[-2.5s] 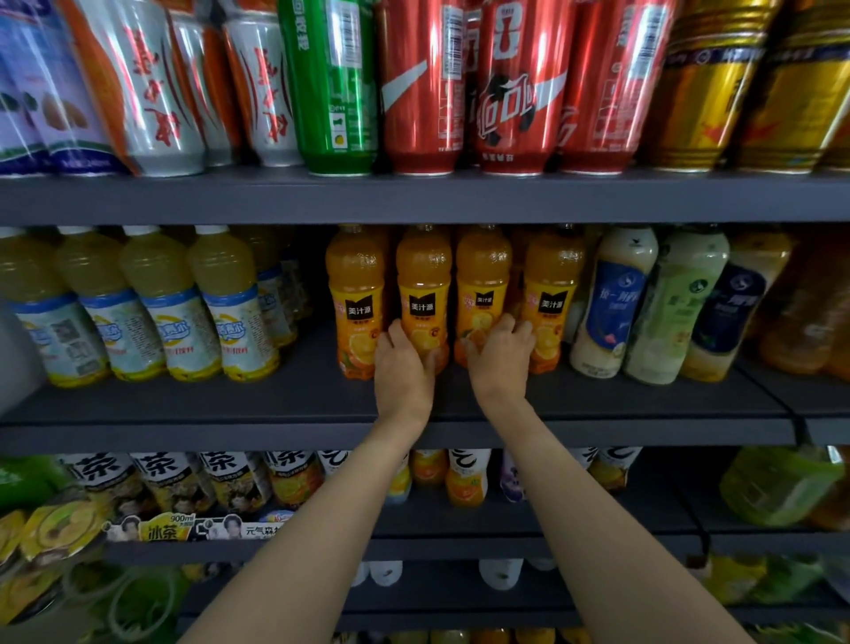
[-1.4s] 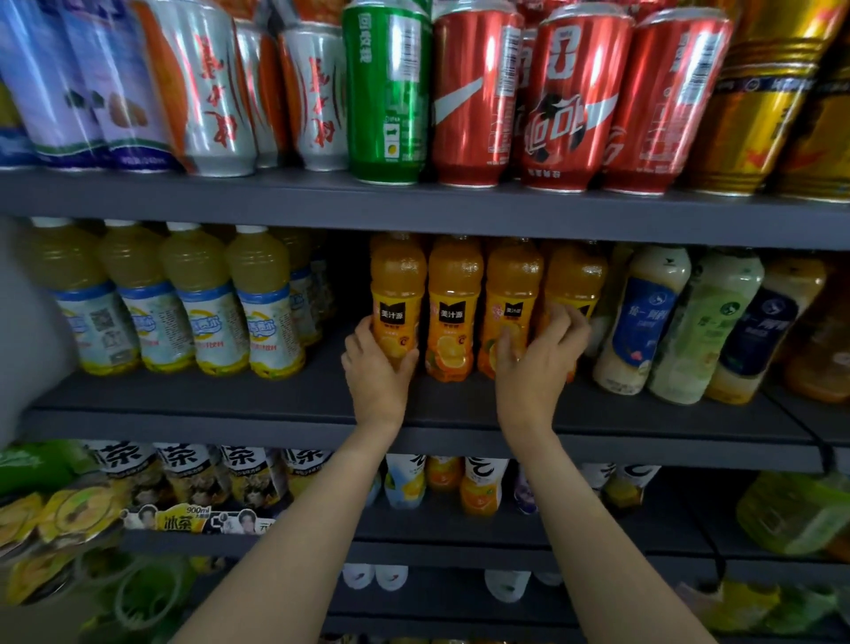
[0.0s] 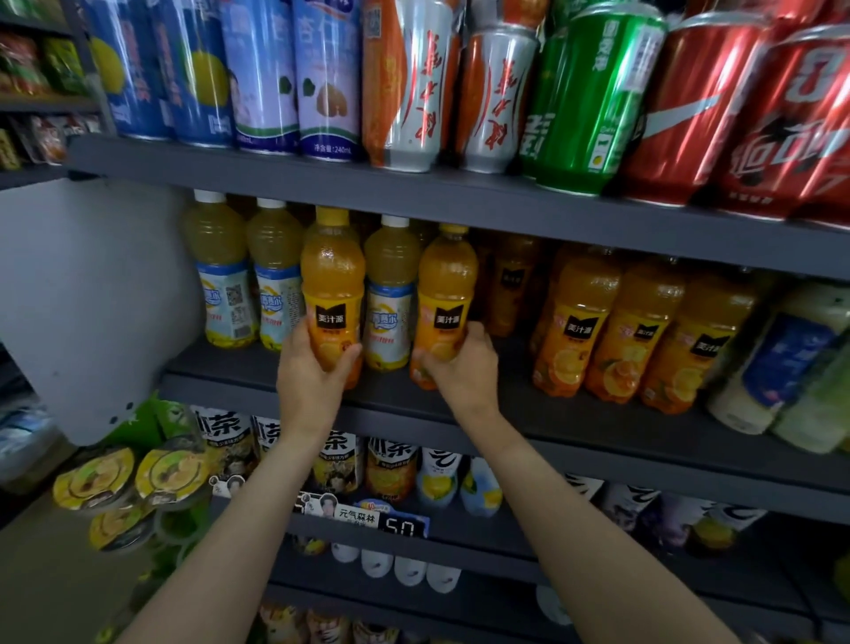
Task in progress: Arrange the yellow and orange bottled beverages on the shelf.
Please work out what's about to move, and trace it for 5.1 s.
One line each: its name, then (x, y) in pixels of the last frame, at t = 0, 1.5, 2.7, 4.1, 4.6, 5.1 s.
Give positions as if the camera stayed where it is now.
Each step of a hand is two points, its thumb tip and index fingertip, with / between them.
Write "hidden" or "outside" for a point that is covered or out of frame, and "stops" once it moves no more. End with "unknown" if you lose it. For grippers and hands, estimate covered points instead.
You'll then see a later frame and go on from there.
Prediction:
orange juice bottle with yellow cap: (444, 305) (392, 324) stops
orange juice bottle with yellow cap: hidden (473, 249) (474, 269) (453, 273) (472, 266) (462, 260)
left hand: (358, 342)/(318, 314) (423, 349)/(386, 312) stops
right hand: (417, 351)/(456, 328) (467, 285)/(498, 268) (467, 305)/(498, 278) (432, 308)/(474, 295) (444, 301)/(494, 288) (439, 293)/(483, 277)

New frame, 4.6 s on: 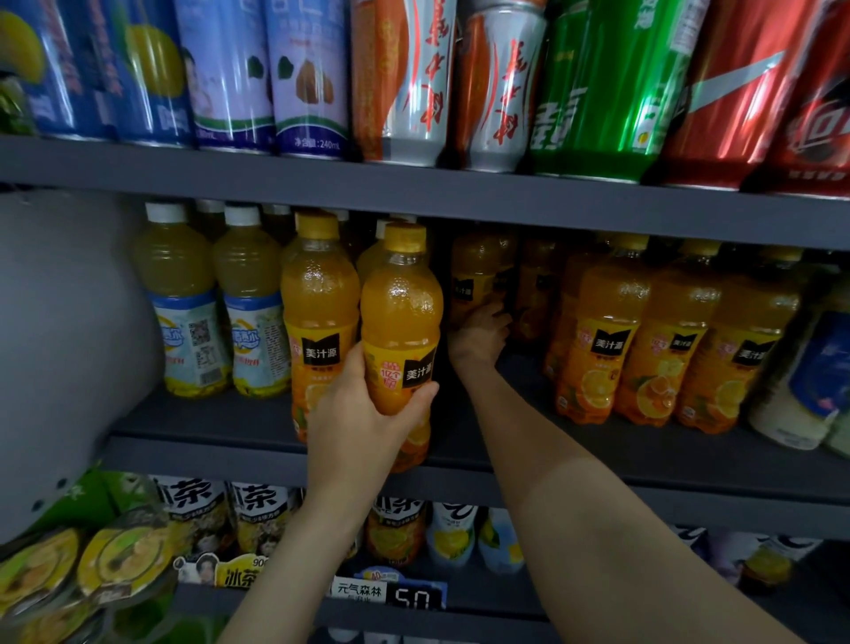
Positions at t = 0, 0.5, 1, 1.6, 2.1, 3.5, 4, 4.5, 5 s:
orange juice bottle with yellow cap: (320, 331) (320, 331) (320, 331) (320, 331) (320, 331) (320, 331) (320, 331) (396, 341) (547, 329)
orange juice bottle with yellow cap: (401, 348) (401, 347) (402, 348) (401, 347) (400, 346) (531, 317) (552, 313) stops
orange juice bottle with yellow cap: (471, 284) (460, 279) (480, 279) (510, 287) (520, 295) hidden hidden hidden hidden
left hand: (441, 380)/(391, 340) (438, 381)/(388, 344) (440, 380)/(390, 344) (437, 380)/(390, 344) (433, 380)/(387, 341) (535, 375)/(504, 318) (413, 367)/(380, 334) (431, 386)/(377, 354) (570, 375)/(514, 343)
right hand: (444, 325)/(497, 307) (438, 316)/(483, 296) (456, 312)/(508, 295) (483, 339)/(526, 322) (493, 343)/(534, 320) (571, 375)/(628, 345) (531, 360)/(569, 318) (543, 363)/(558, 319) (578, 382)/(625, 354)

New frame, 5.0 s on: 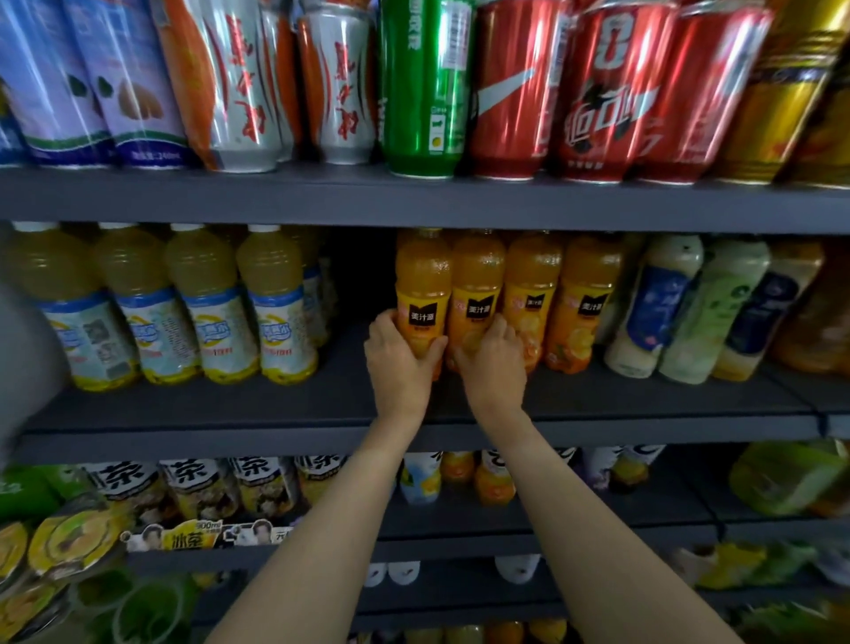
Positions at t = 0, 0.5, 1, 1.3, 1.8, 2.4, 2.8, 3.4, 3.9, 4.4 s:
orange juice bottle with yellow cap: (424, 300) (425, 299) (425, 300) (425, 299) (424, 301) (429, 306) (426, 302) (426, 304) (441, 314) (434, 313)
orange juice bottle with yellow cap: (419, 287) (419, 287) (419, 287) (355, 281) (379, 285) (402, 286) (398, 285) (399, 282) (414, 282) (404, 286)
left hand: (444, 338)/(398, 314) (443, 353)/(397, 311) (444, 348)/(400, 308) (379, 298)/(342, 286) (401, 296)/(370, 272) (412, 321)/(400, 280) (390, 336)/(394, 301) (393, 324)/(396, 298) (416, 303)/(410, 296) (402, 306)/(375, 284)
right hand: (455, 342)/(495, 315) (457, 343)/(498, 325) (454, 337)/(511, 314) (396, 321)/(453, 294) (391, 365)/(444, 326) (409, 350)/(451, 321) (407, 345)/(450, 319) (405, 338)/(444, 321) (413, 347)/(462, 325) (408, 346)/(454, 323)

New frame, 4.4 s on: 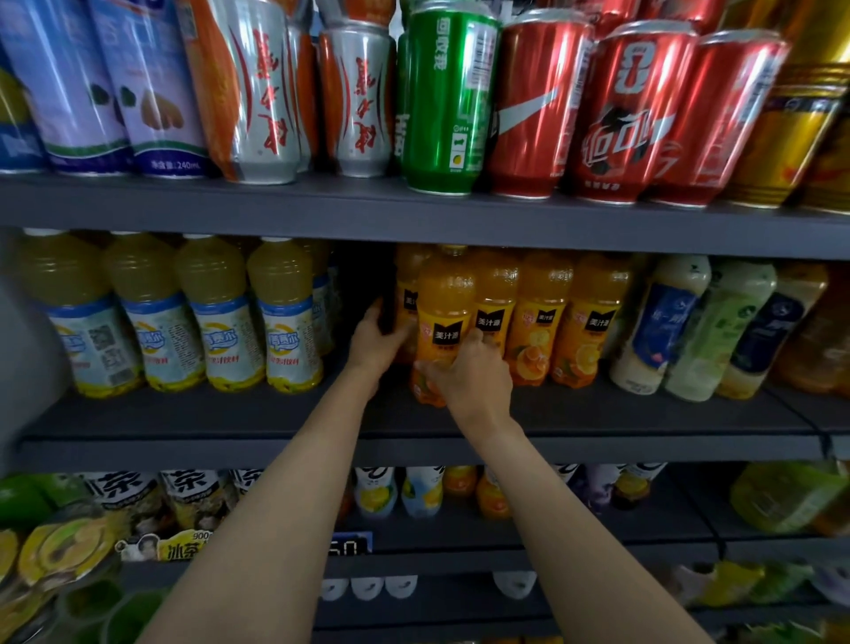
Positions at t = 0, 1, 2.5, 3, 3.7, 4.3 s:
orange juice bottle with yellow cap: (444, 325) (425, 318) (418, 321) stops
orange juice bottle with yellow cap: (493, 308) (483, 315) (484, 315) (481, 323) stops
left hand: (410, 318)/(383, 295) (428, 371)/(403, 331) (495, 369)/(454, 344) (557, 372)/(512, 336) (552, 379)/(509, 339) (573, 476)/(550, 427)
right hand: (417, 358)/(463, 336) (459, 352)/(501, 338) (511, 354)/(566, 331) (560, 358)/(600, 342) (569, 371)/(597, 359) (662, 439)/(663, 423)

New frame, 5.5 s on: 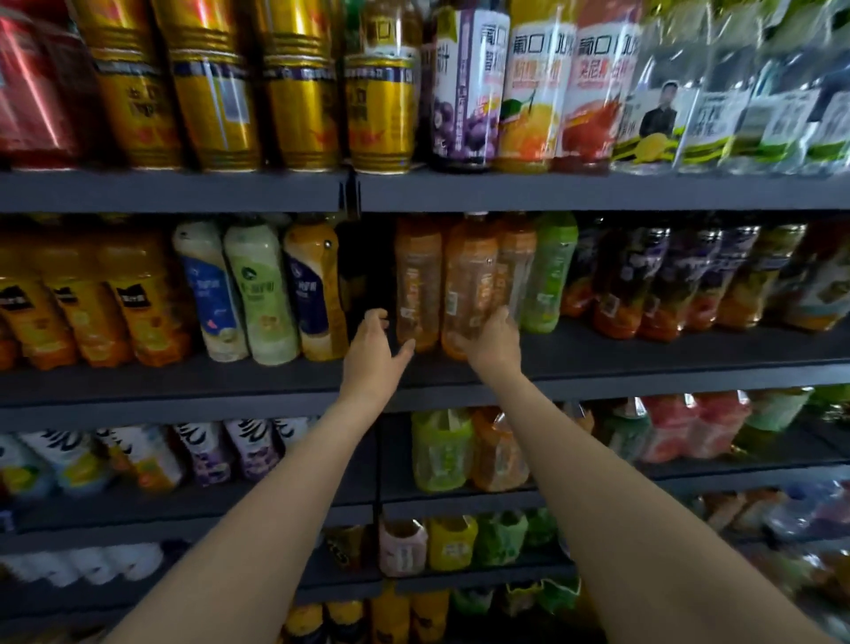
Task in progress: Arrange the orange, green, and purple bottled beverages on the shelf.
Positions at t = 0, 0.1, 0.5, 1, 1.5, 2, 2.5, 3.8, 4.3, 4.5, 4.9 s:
peach-orange tea bottle with white cap: (418, 285) (418, 285) (420, 278) (407, 285) (416, 280) (383, 289) (384, 289) (392, 284) (425, 276) stops
peach-orange tea bottle with white cap: (469, 289) (470, 288) (476, 286) (498, 283) (496, 282) (496, 282) (496, 282) (496, 282) (497, 281) (494, 280) (480, 285)
left hand: (412, 335)/(383, 308) (421, 335)/(390, 309) (442, 317)/(401, 290) (424, 321)/(385, 298) (434, 317)/(389, 305) (402, 331)/(352, 315) (400, 332)/(355, 312) (400, 333)/(356, 312) (428, 321)/(390, 301) (425, 321)/(388, 299) (424, 323)/(382, 296)
right hand: (446, 329)/(500, 306) (447, 334)/(491, 314) (454, 335)/(495, 321) (472, 327)/(514, 314) (448, 311)/(450, 295) (411, 314)/(436, 278) (400, 297)/(420, 274) (409, 309)/(425, 282) (486, 314)/(522, 281) (473, 316)/(514, 287) (460, 314)/(500, 298)

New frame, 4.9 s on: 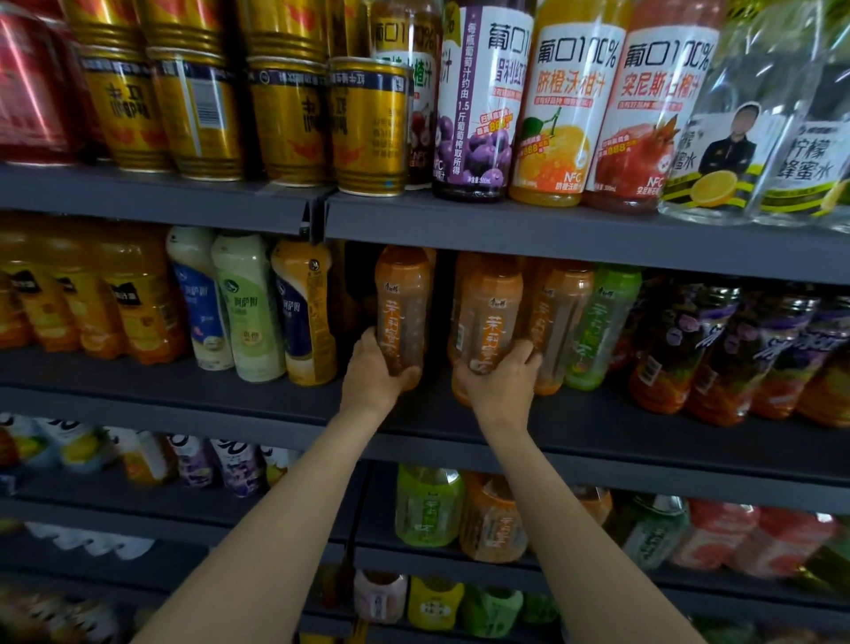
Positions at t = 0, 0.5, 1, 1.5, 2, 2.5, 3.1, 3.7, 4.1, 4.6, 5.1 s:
peach-orange tea bottle with white cap: (487, 328) (396, 339) (380, 336) (382, 336) (380, 335) (381, 336) (379, 335) (379, 334) (380, 335) (381, 335) (423, 345)
peach-orange tea bottle with white cap: (558, 325) (558, 325) (558, 325) (558, 325) (558, 325) (554, 325) (461, 321) stops
left hand: (417, 363)/(378, 325) (416, 361)/(381, 328) (399, 358)/(364, 326) (400, 358)/(362, 324) (402, 358)/(360, 326) (404, 357)/(359, 324) (403, 356)/(356, 322) (404, 357)/(354, 327) (402, 357)/(353, 327) (404, 358)/(354, 328) (445, 372)/(403, 331)
right hand: (457, 359)/(509, 347) (434, 366)/(457, 332) (443, 338)/(484, 320) (437, 337)/(489, 324) (480, 350)/(519, 332) (518, 349)/(579, 345) (431, 362)/(485, 343) (498, 329)/(546, 323) (494, 324)/(538, 315) (494, 327)/(538, 317) (476, 379)/(493, 346)

